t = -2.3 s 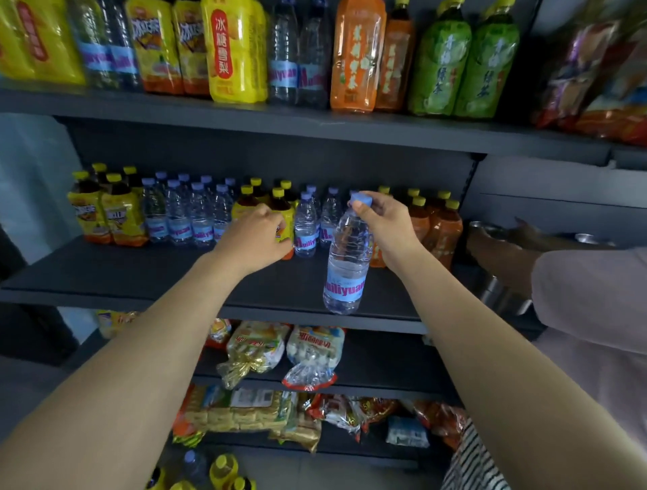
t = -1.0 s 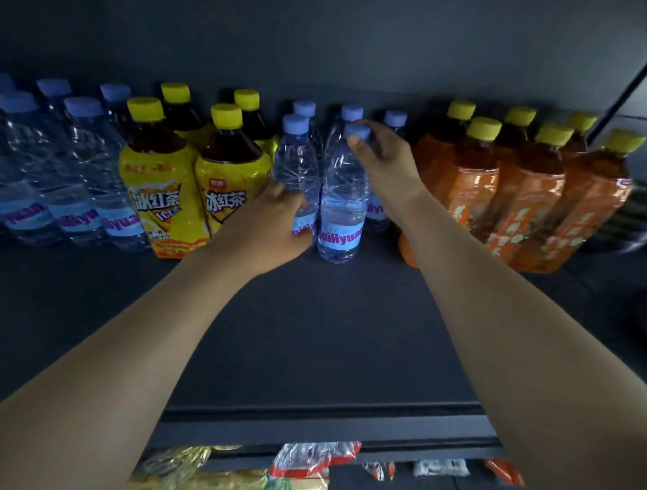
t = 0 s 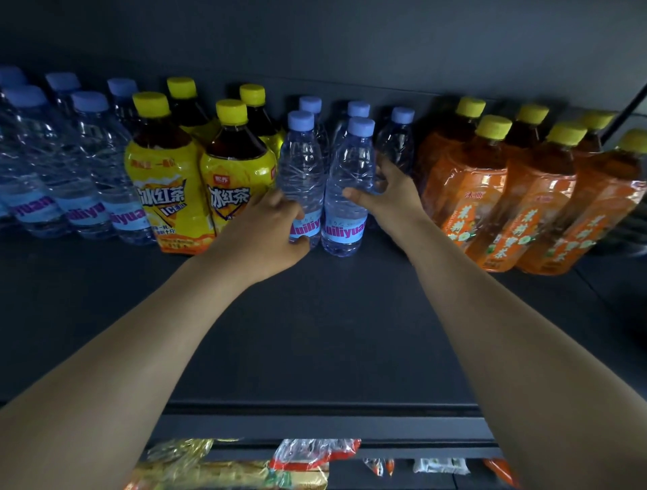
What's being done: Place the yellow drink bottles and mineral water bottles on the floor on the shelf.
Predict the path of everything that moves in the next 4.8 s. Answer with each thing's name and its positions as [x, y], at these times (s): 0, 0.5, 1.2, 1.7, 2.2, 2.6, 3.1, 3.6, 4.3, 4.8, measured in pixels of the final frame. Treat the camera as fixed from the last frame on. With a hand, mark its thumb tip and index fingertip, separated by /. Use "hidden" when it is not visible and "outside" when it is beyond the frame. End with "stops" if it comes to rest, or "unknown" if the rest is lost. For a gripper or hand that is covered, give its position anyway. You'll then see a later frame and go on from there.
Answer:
left hand: [309, 236]/[300, 208] [302, 240]/[294, 214] [164, 312]/[165, 263] unknown
right hand: [342, 190]/[365, 151] [342, 189]/[364, 155] [342, 274]/[358, 238] outside/[340, 426] unknown

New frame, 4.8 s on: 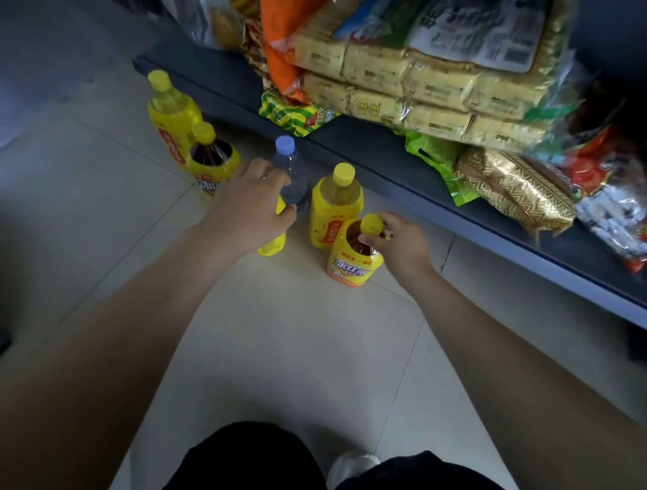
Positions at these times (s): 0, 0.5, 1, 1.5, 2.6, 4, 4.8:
large iced tea bottle with yellow label: [356, 253] [371, 212] hidden hidden hidden hidden hidden
left hand: [289, 205]/[282, 178] [293, 159]/[284, 118] unknown
right hand: [360, 233]/[362, 222] [391, 167]/[400, 149] unknown

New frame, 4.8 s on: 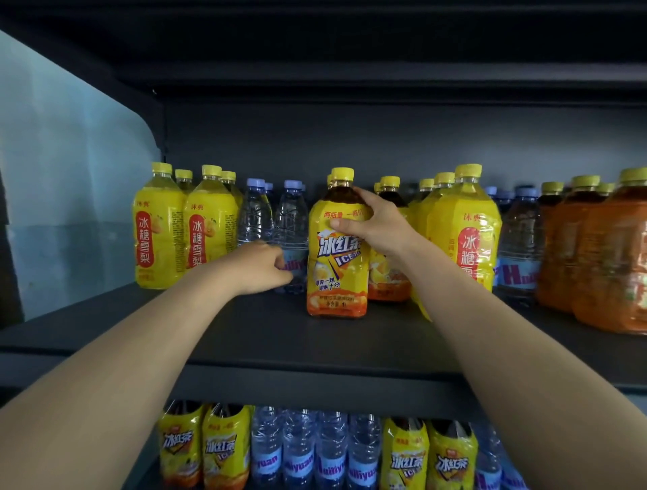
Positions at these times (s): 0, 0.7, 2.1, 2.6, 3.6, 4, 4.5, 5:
large iced tea bottle with yellow label: [339, 248] [334, 249] [376, 260] stops
left hand: [291, 273]/[281, 266] [290, 289]/[278, 281] unknown
right hand: [327, 222]/[351, 190] [326, 223]/[356, 204] outside/[532, 488] unknown

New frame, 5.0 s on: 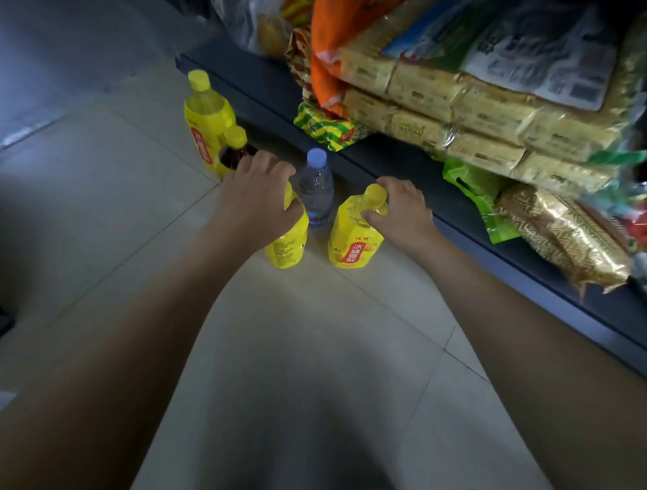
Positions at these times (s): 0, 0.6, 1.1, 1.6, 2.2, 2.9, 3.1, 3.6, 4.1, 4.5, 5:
yellow pear drink bottle with red label: [356, 230] [356, 228] [381, 188] hidden hidden hidden hidden hidden hidden hidden hidden
left hand: [296, 199]/[287, 170] [299, 194]/[287, 168] [294, 135]/[286, 97] unknown
right hand: [363, 210]/[378, 178] [358, 201]/[367, 187] [392, 138]/[404, 124] unknown

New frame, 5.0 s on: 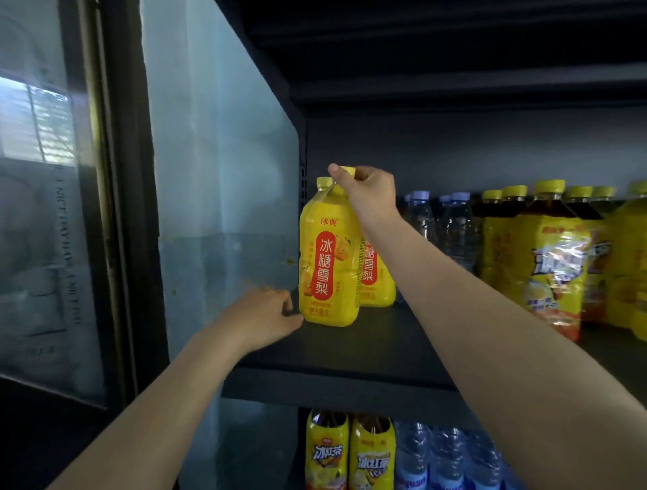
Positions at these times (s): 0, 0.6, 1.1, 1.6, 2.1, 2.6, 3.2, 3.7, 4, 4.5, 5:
left hand: [305, 314]/[294, 310] [310, 330]/[302, 323] [317, 329]/[307, 314] [317, 329]/[308, 319] [317, 328]/[307, 315] [309, 328]/[301, 321] [470, 393]/[421, 363] outside unknown
right hand: [331, 158]/[344, 177] [321, 251]/[350, 209] [316, 250]/[344, 215] [311, 250]/[346, 213] [313, 249]/[339, 234] [384, 296]/[386, 279] [588, 337]/[567, 313] outside outside unknown

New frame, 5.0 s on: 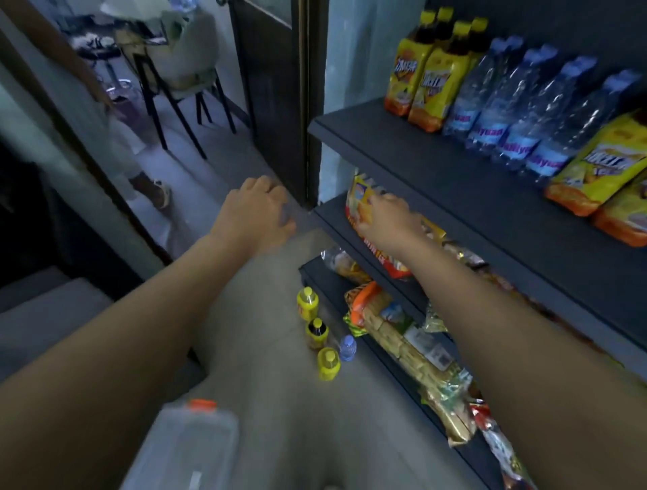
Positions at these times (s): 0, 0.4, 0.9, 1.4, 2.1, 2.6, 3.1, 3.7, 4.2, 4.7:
yellow pear drink bottle with red label: [329, 364] [329, 364] [329, 364] [329, 364] [325, 365] [326, 363] [330, 349] [385, 310] outside hidden
left hand: [295, 213]/[276, 200] [305, 287]/[292, 270] [308, 335]/[305, 320] [309, 357]/[301, 344] [302, 353]/[300, 340] [301, 344]/[298, 332] [301, 333]/[296, 320] [319, 261]/[314, 230] unknown
right hand: [360, 220]/[372, 201] [347, 287]/[356, 271] [341, 344]/[349, 330] [328, 360]/[337, 350] [324, 355]/[330, 350] [327, 352]/[329, 349] [335, 335]/[338, 328] [401, 256]/[411, 239] unknown

